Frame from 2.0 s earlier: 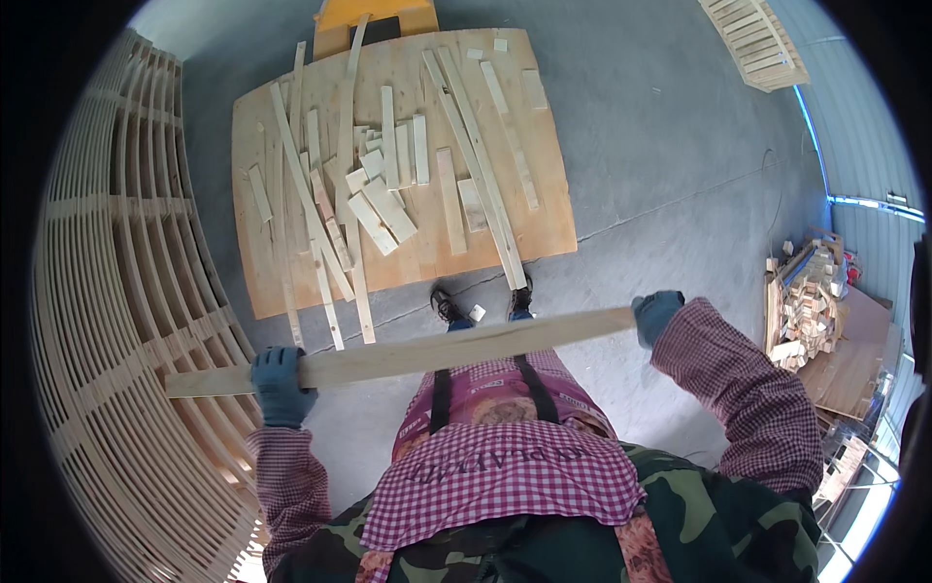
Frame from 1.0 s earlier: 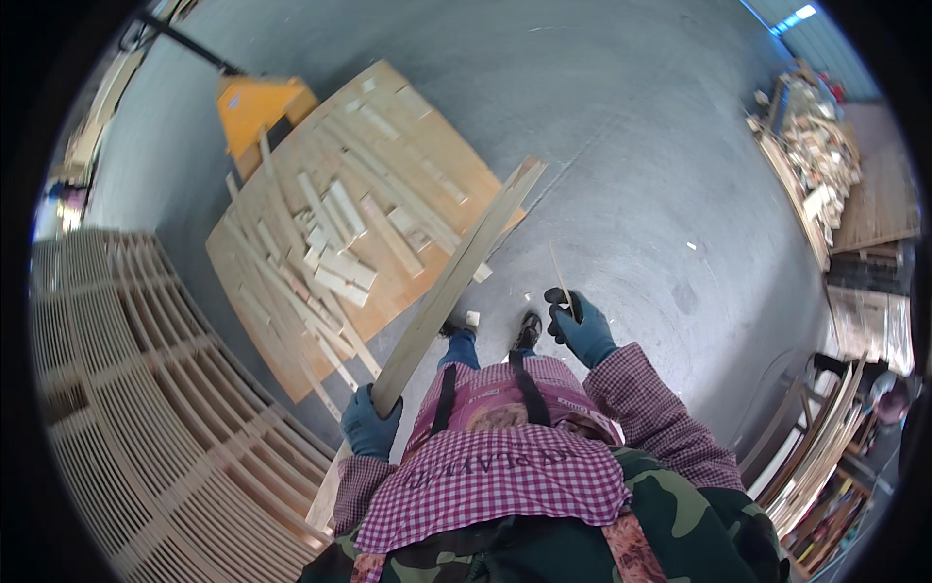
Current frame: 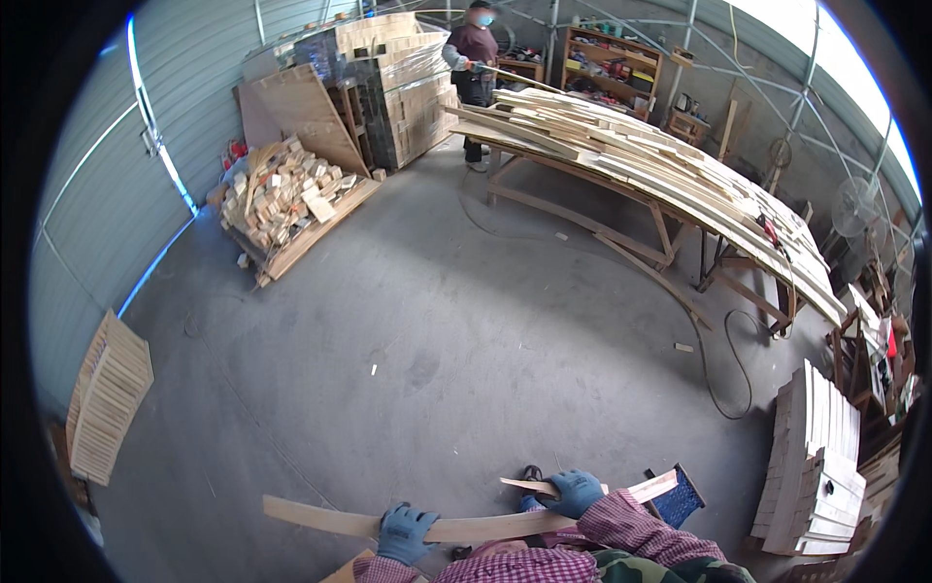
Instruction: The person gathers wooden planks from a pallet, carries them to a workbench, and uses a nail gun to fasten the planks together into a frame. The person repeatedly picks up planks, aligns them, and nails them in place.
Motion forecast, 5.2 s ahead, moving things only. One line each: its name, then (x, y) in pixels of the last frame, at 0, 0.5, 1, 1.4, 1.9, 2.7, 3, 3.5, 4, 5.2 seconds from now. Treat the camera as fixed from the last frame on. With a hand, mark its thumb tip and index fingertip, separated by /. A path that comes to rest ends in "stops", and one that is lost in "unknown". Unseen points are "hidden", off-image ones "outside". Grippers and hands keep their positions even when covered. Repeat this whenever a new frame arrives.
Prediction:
long wide wooden plank: (473, 528) (546, 413) (555, 305) (589, 188) hidden hidden hidden hidden hidden hidden
pointed broken wood piece: (530, 485) (588, 405) (585, 308) (632, 208) (555, 161) (473, 385) (474, 485) outside outside outside
left hand: (439, 539)/(434, 519) (508, 419)/(513, 397) (485, 294)/(470, 264) (481, 288)/(462, 272) (518, 299)/(496, 295) (536, 390)/(504, 412) (521, 456)/(509, 458) (501, 569)/(502, 563) outside outside
right hand: (540, 500)/(547, 484) (599, 415)/(604, 410) (589, 314)/(598, 315) (635, 214)/(640, 215) (562, 167)/(565, 167) (479, 392)/(486, 417) (476, 501)/(478, 514) outside/(488, 581) outside outside

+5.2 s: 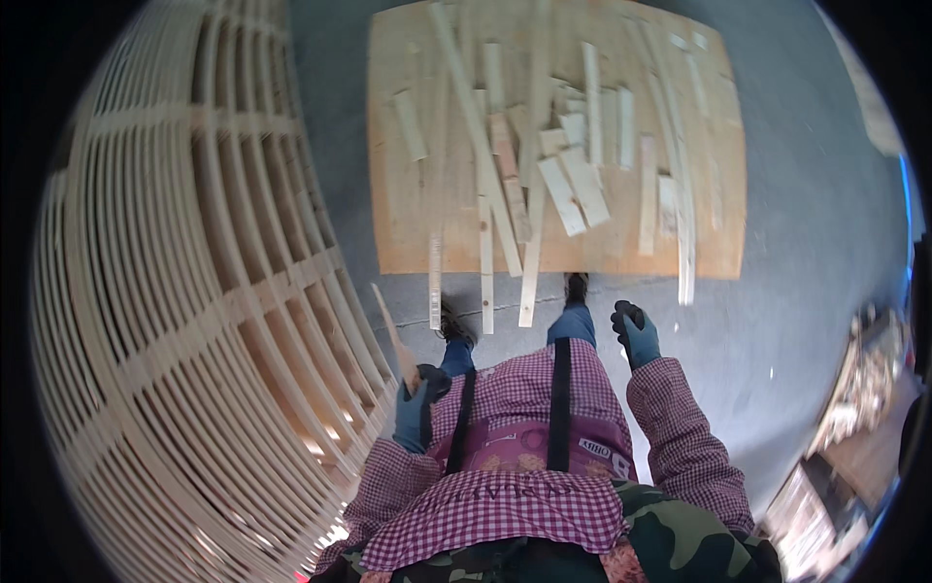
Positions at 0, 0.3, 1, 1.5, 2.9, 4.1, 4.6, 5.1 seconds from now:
pointed broken wood piece: (399, 344) (364, 300) (407, 298) (467, 236) (488, 148) (493, 136) (494, 138) (501, 143)
short wide pale board: (562, 195) (562, 195) (562, 195) (562, 195) (562, 201) (533, 180) stops
stack of short boards: (584, 185) (584, 185) (584, 185) (584, 185) (584, 185) (577, 147) (590, 159) (578, 150)
left hand: (429, 374)/(431, 370) (390, 329)/(393, 332) (429, 313)/(435, 312) (493, 266)/(489, 271) (504, 147)/(511, 155) (512, 141)/(519, 153) (512, 142)/(520, 155) (517, 147)/(525, 160)
right hand: (620, 312)/(618, 304) (585, 372)/(590, 364) (661, 351)/(655, 349) (641, 345)/(640, 340) (556, 224)/(579, 220) (573, 182)/(590, 171) (587, 192)/(616, 194) (565, 181)/(592, 192)

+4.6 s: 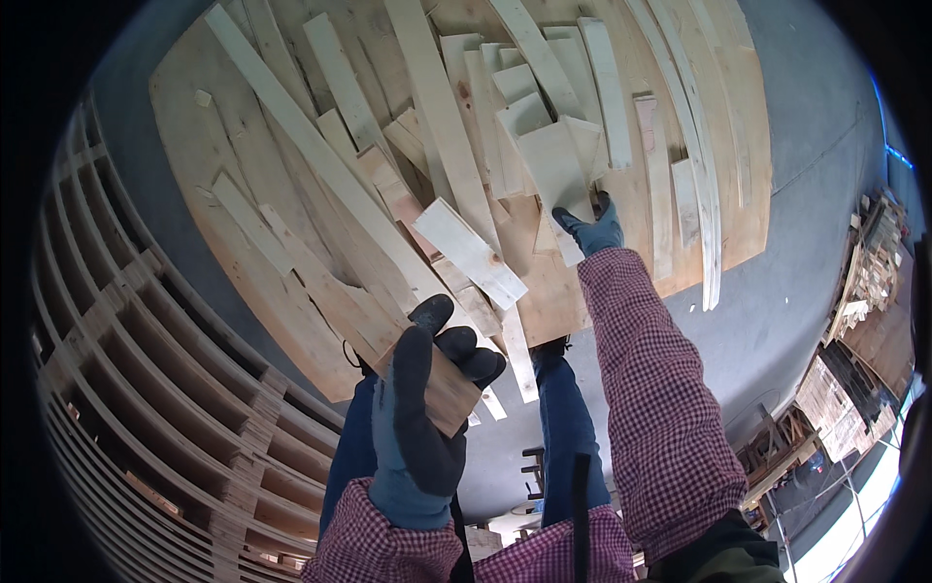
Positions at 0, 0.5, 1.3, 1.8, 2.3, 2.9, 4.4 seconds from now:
pointed broken wood piece: (367, 324) (386, 329) (415, 332) (411, 326) (392, 316) (358, 326) (291, 337)
stack of short boards: (556, 168) (539, 176) (616, 260) (613, 279) (574, 304) stops
medium-length pale slat: (542, 58) (542, 58) (542, 58) (542, 58) (539, 53) (581, 101) (416, 98)
left hand: (410, 335)/(438, 313) (426, 343)/(454, 319) (456, 350)/(478, 325) (460, 346)/(479, 319) (436, 333)/(462, 312) (405, 332)/(432, 305) (323, 347)/(356, 317)
right hand: (559, 213)/(601, 195) (522, 217)/(566, 209) (588, 287)/(619, 281) (614, 243)/(652, 216) (563, 184)/(587, 158) (610, 204)/(602, 214) (448, 246)/(471, 226)

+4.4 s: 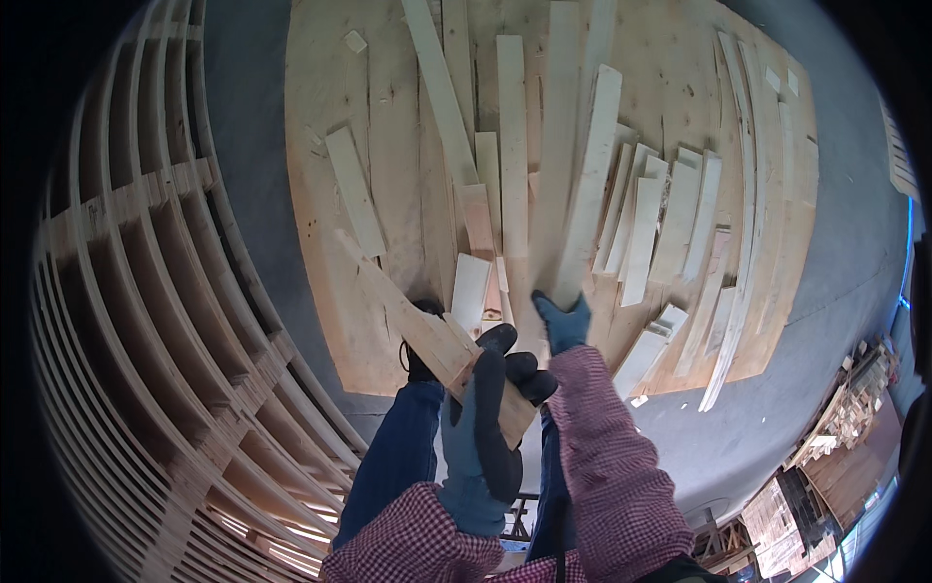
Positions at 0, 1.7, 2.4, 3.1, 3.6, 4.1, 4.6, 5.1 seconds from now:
pointed broken wood piece: (434, 341) (549, 378) (498, 386) (364, 386) (332, 378) (414, 356) (461, 376) (449, 364)
medium-length pale slat: (594, 175) (725, 177) (661, 129) (619, 207) (529, 235) (592, 298) (607, 318) (584, 285)
bundle of long wooden planks: (555, 175) (578, 253) (601, 276) (397, 354) (368, 366) (431, 323) (460, 310) (448, 308)
long narrow pale plank: (447, 117) (447, 117) (447, 117) (447, 117) (447, 117) (506, 199) (560, 287) (551, 254)
short reddish wooden slats: (479, 230) (479, 230) (479, 230) (479, 230) (479, 230) (558, 290) (501, 348) (486, 302)
left hand: (486, 365)/(499, 343) (576, 420)/(550, 388) (561, 430)/(564, 424) (461, 417)/(440, 384) (434, 417)/(407, 385) (485, 405)/(472, 387) (545, 413)/(514, 385) (538, 410)/(516, 387)
right hand: (536, 294)/(556, 283) (630, 257)/(623, 247) (603, 199)/(601, 197) (559, 301)/(574, 289) (489, 336)/(517, 320) (562, 359)/(548, 349) (556, 409)/(556, 373) (563, 375)/(584, 344)

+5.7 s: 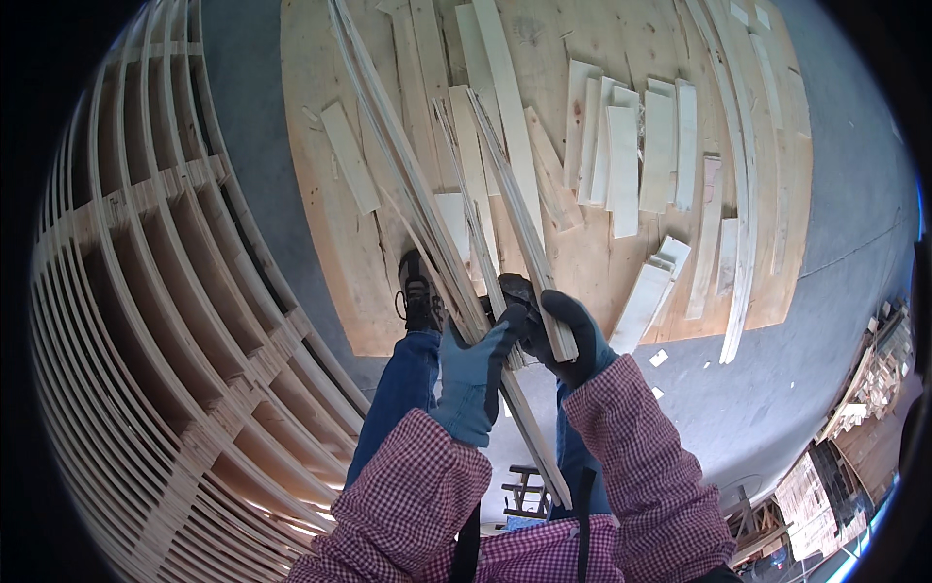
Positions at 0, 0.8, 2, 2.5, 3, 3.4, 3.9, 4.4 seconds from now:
pointed broken wood piece: (430, 270) (444, 268) (324, 248) (352, 247) (339, 257) (358, 233) (432, 219) (506, 209)
medium-length pale slat: (521, 226) (661, 191) stops
bundle of long wooden planks: (444, 255) (446, 247) (363, 268) (384, 245) (377, 255) (393, 238) (441, 182) (532, 165)
long narrow pale plank: (510, 102) (510, 102) (510, 102) (510, 102) (510, 102) (517, 108) outside (734, 36)
short reddish wooden slats: (475, 226) (481, 217) (554, 172) (512, 178) (613, 157) (497, 169) (626, 143) (589, 179)
left hand: (510, 313)/(490, 300) (523, 311)/(502, 301) (421, 306)/(396, 286) (422, 263)/(435, 245) (425, 281)/(417, 274) (452, 281)/(440, 275) (518, 303)/(478, 272) (591, 281)/(572, 271)
right hand: (548, 298)/(515, 292) (532, 257)/(517, 255) (529, 252)/(553, 244) (495, 252)/(508, 242) (562, 227)/(593, 223) (514, 248)/(540, 227) (599, 264)/(584, 230) (589, 322)/(585, 271)

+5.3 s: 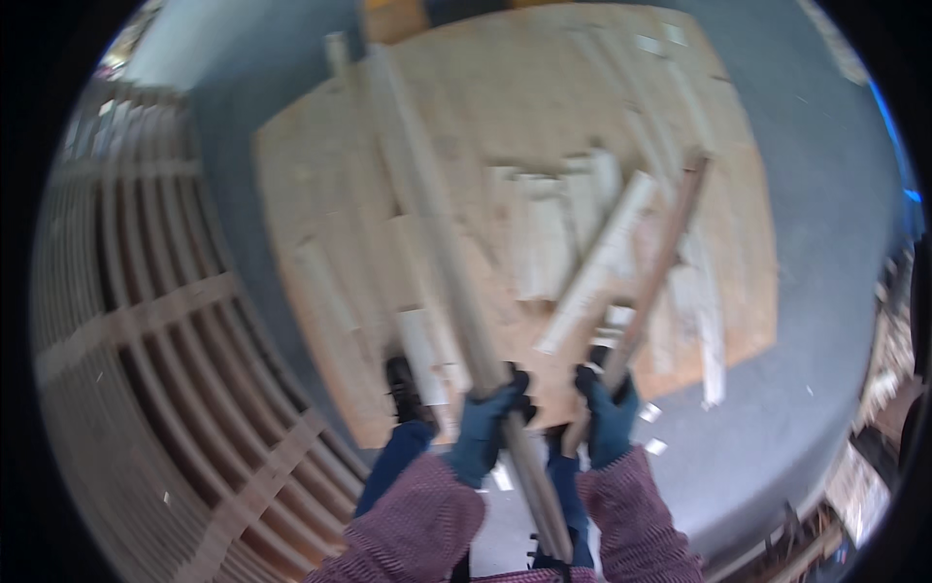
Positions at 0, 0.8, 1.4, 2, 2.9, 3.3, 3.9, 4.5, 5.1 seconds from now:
bundle of long wooden planks: (463, 306) (469, 317) (476, 343) (556, 543) outside outside outside outside outside
short reddish wooden slats: (651, 284) (711, 313) (681, 325) (721, 480) outside outside outside outside hidden
pair of long thin planks: (677, 211) (677, 211) (686, 244) (785, 493) outside outside outside outside outside
left hand: (521, 379)/(515, 370) (497, 372)/(496, 365) (511, 407)/(505, 402) (579, 579)/(567, 570) outside outside outside outside outside
right hand: (586, 376)/(597, 357) (691, 380)/(714, 370) (667, 393)/(687, 377) (698, 555)/(683, 540) outside outside outside outside outside

